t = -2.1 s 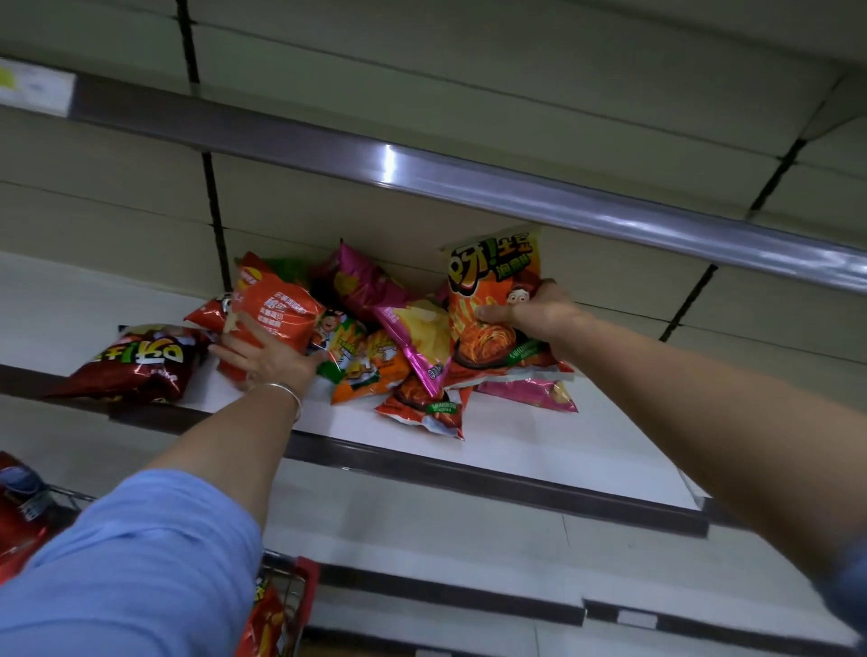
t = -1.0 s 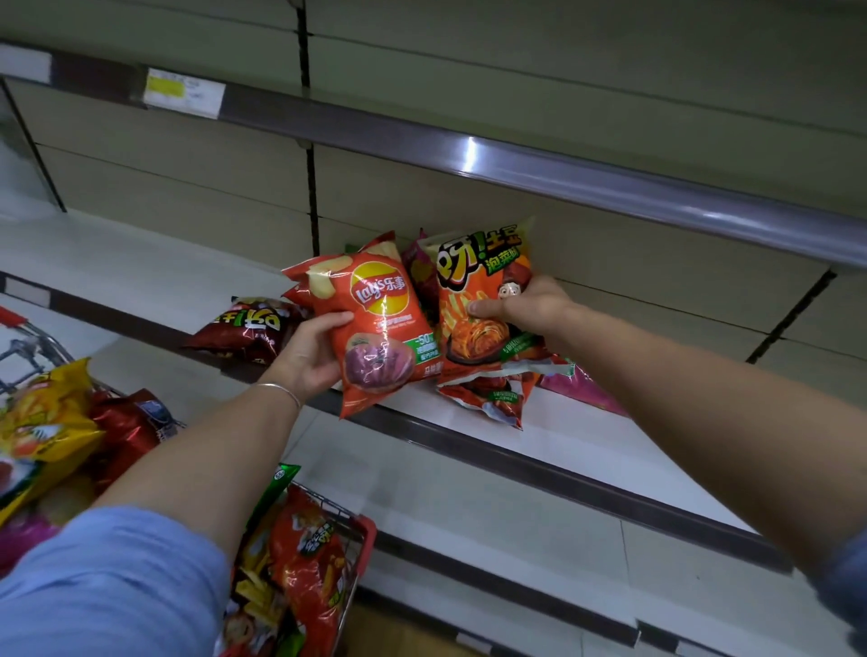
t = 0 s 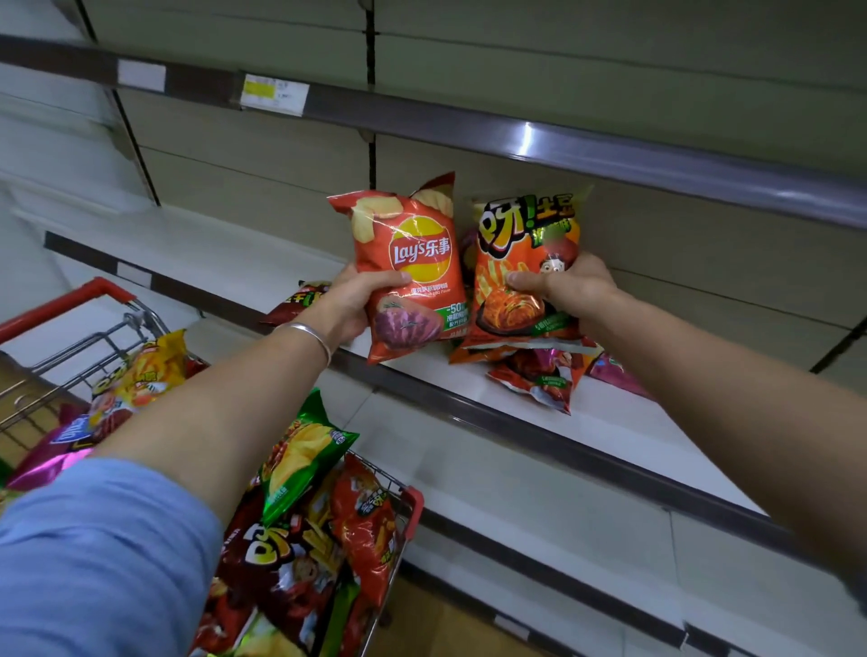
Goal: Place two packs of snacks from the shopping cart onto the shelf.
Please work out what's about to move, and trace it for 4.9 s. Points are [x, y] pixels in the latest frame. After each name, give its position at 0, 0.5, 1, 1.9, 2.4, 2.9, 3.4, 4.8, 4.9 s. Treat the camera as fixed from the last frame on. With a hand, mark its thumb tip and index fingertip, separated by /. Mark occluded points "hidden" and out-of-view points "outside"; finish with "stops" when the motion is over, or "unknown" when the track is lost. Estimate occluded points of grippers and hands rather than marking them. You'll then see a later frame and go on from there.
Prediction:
red Lay's chip bag: [408, 271] [487, 269] [571, 292] outside outside outside hidden hidden hidden
white and red-orange kimchi potato stick bag: [523, 274] [642, 281] [815, 359] outside hidden hidden hidden hidden hidden
left hand: [418, 282]/[402, 260] [490, 284]/[474, 255] [581, 314]/[548, 269] outside outside outside unknown
right hand: [495, 275]/[534, 266] [612, 295]/[658, 271] [785, 375]/[830, 344] outside unknown

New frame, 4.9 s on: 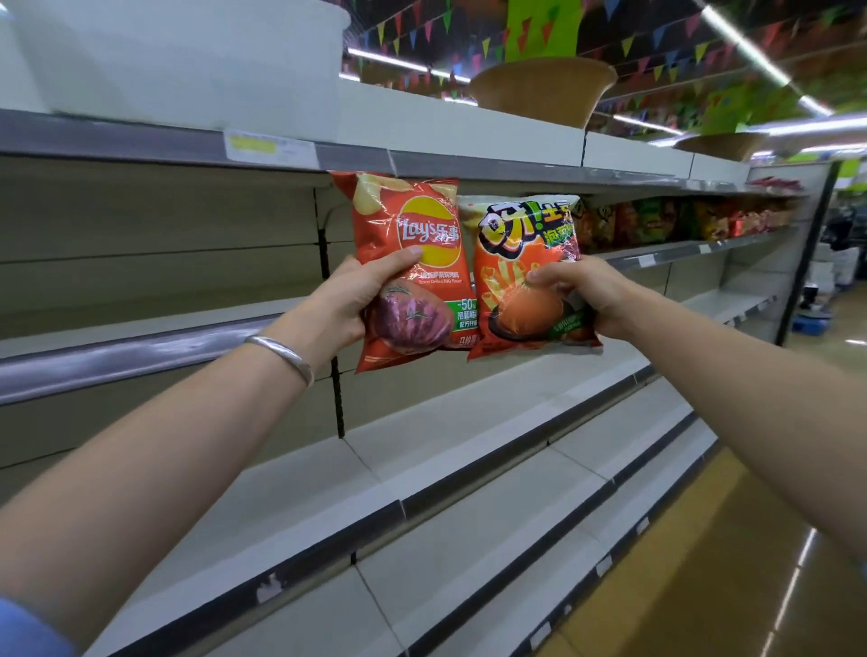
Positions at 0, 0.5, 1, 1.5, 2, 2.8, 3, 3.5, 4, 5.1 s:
red Lay's chip bag: [412, 267] [481, 270] [497, 245] [502, 234] [501, 230] [493, 230] [492, 234] [484, 235] stops
white and red-orange kimchi potato stick bag: [528, 276] [603, 265] [597, 239] [586, 226] [570, 218] [546, 224] [542, 225] [536, 224] [543, 222] [543, 221]
left hand: [429, 258]/[407, 256] [493, 251]/[468, 265] [503, 227]/[486, 245] [503, 218]/[497, 234] [512, 218]/[495, 221] [512, 221]/[477, 223] [503, 225]/[479, 230] [491, 227]/[472, 229] [491, 224]/[474, 226] [485, 221]/[447, 213]
right hand: [522, 284]/[526, 277] [574, 260]/[568, 262] [576, 231]/[572, 240] [568, 219]/[562, 229] [543, 219]/[539, 222] [520, 232]/[516, 230] [520, 230]/[516, 231] [515, 234]/[518, 223] [521, 234]/[525, 215] [525, 231]/[536, 208]

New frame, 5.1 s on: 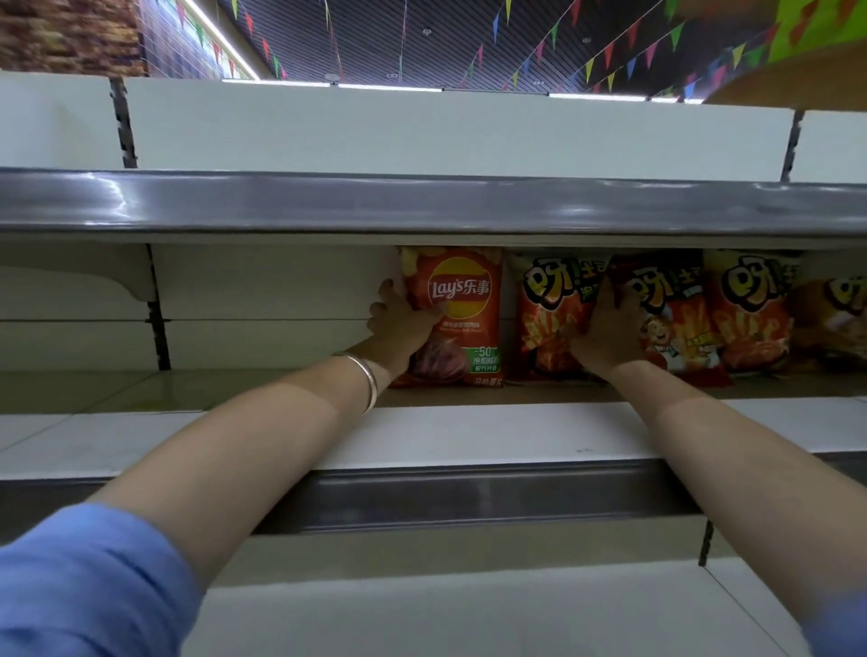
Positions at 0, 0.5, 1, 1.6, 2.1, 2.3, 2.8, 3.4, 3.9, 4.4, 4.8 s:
white and red-orange kimchi potato stick bag: [558, 316] [557, 315] [563, 318] [505, 380] [505, 380] [505, 380] hidden hidden hidden hidden hidden
left hand: [449, 301]/[388, 281] [474, 349]/[486, 279] [485, 344]/[474, 293] [390, 381]/[371, 325] outside outside unknown
right hand: [564, 325]/[605, 278] [548, 332]/[579, 273] [542, 349]/[559, 338] [434, 366]/[471, 343] [44, 478]/[139, 389] outside outside unknown

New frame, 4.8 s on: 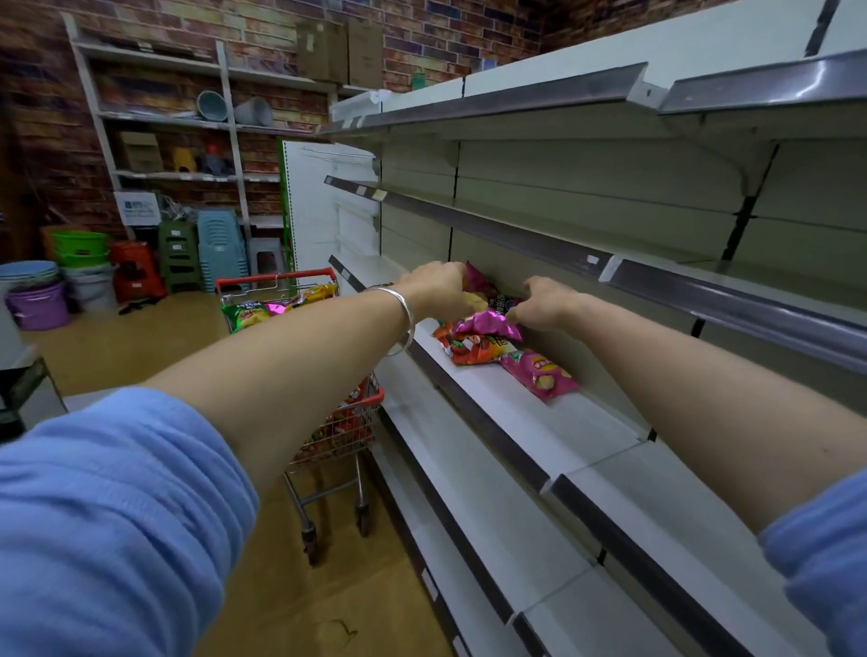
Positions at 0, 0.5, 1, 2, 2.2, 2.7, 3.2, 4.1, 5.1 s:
shiny pink and yellow chip bag: [485, 321] [485, 321] [485, 321] [485, 321] [485, 320] [501, 323] [501, 332] [484, 349] [484, 349]
left hand: [477, 305]/[462, 275] [458, 279]/[450, 266] [435, 280]/[432, 273] [477, 295]/[460, 284] [480, 302]/[463, 292] [486, 318]/[485, 322] [461, 325]/[455, 331] [458, 300]/[460, 340] [446, 346]/[439, 332]
right hand: [510, 312]/[526, 292] [486, 292]/[500, 283] [466, 292]/[484, 290] [470, 305]/[484, 309] [476, 301]/[490, 312] [486, 311]/[492, 319] [498, 346]/[515, 346] [495, 328]/[506, 329] [455, 343]/[474, 356]

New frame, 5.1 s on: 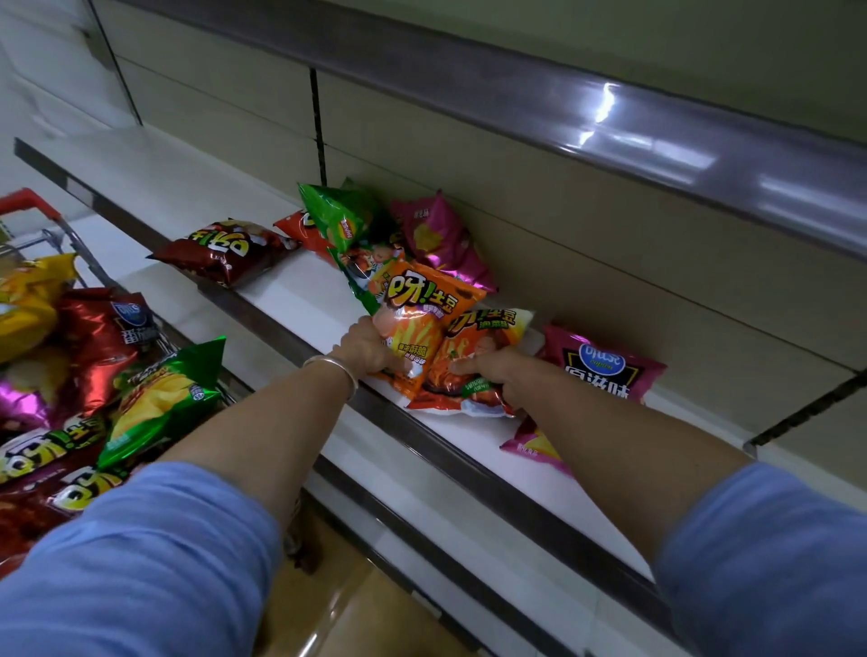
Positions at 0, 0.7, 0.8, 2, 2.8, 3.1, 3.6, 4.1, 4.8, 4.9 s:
white and red-orange kimchi potato stick bag: [473, 360] [534, 406] [557, 451] hidden hidden hidden hidden hidden hidden hidden
left hand: [412, 366]/[374, 327] [432, 355]/[428, 306] [433, 363]/[436, 308] unknown
right hand: [439, 371]/[468, 374] [492, 378]/[536, 345] [506, 391]/[549, 347] unknown

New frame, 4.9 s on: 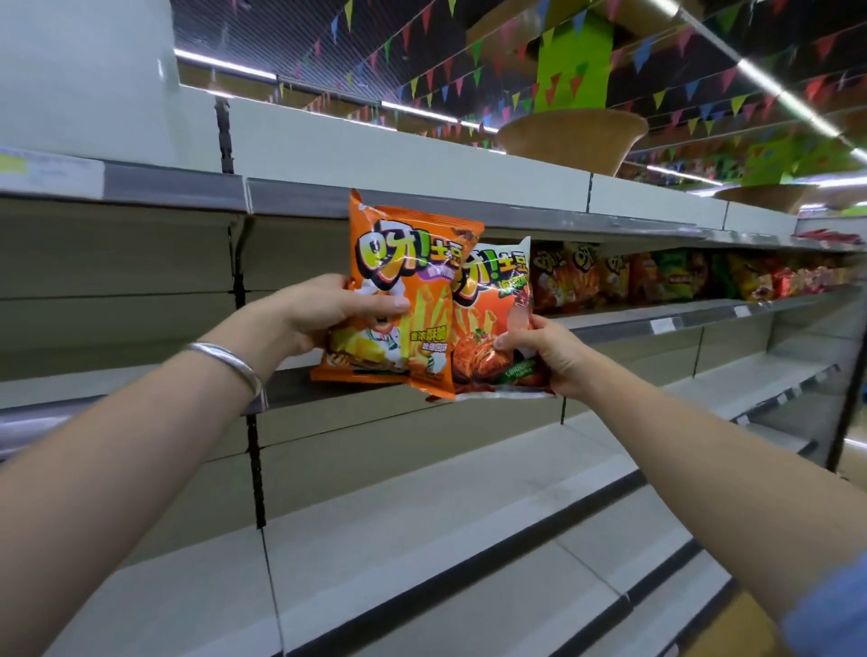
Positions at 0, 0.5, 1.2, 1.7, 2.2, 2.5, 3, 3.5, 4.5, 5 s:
white and red-orange kimchi potato stick bag: [493, 321] [556, 307] [641, 296] [649, 282] [652, 279] [624, 279] [600, 281] [620, 280] [611, 280] [627, 274]
orange tomato potato stick bag: [401, 297] [487, 299] [566, 291] [574, 288] [578, 283] [568, 286] [567, 285] [553, 285] [562, 284] [536, 286]
left hand: [412, 317]/[408, 301] [518, 309]/[476, 302] [582, 286]/[557, 290] [608, 271]/[557, 289] [611, 272]/[562, 281] [604, 281]/[543, 283] [600, 285]/[540, 281] [587, 284]/[523, 280] [594, 284]/[533, 279] [569, 285]/[507, 279]
right hand: [491, 350]/[490, 326] [549, 325]/[540, 314] [631, 303]/[620, 300] [642, 288]/[635, 287] [646, 285]/[641, 285] [619, 285]/[614, 282] [601, 291]/[583, 293] [614, 293]/[613, 291] [611, 291]/[609, 294] [558, 283]/[556, 274]

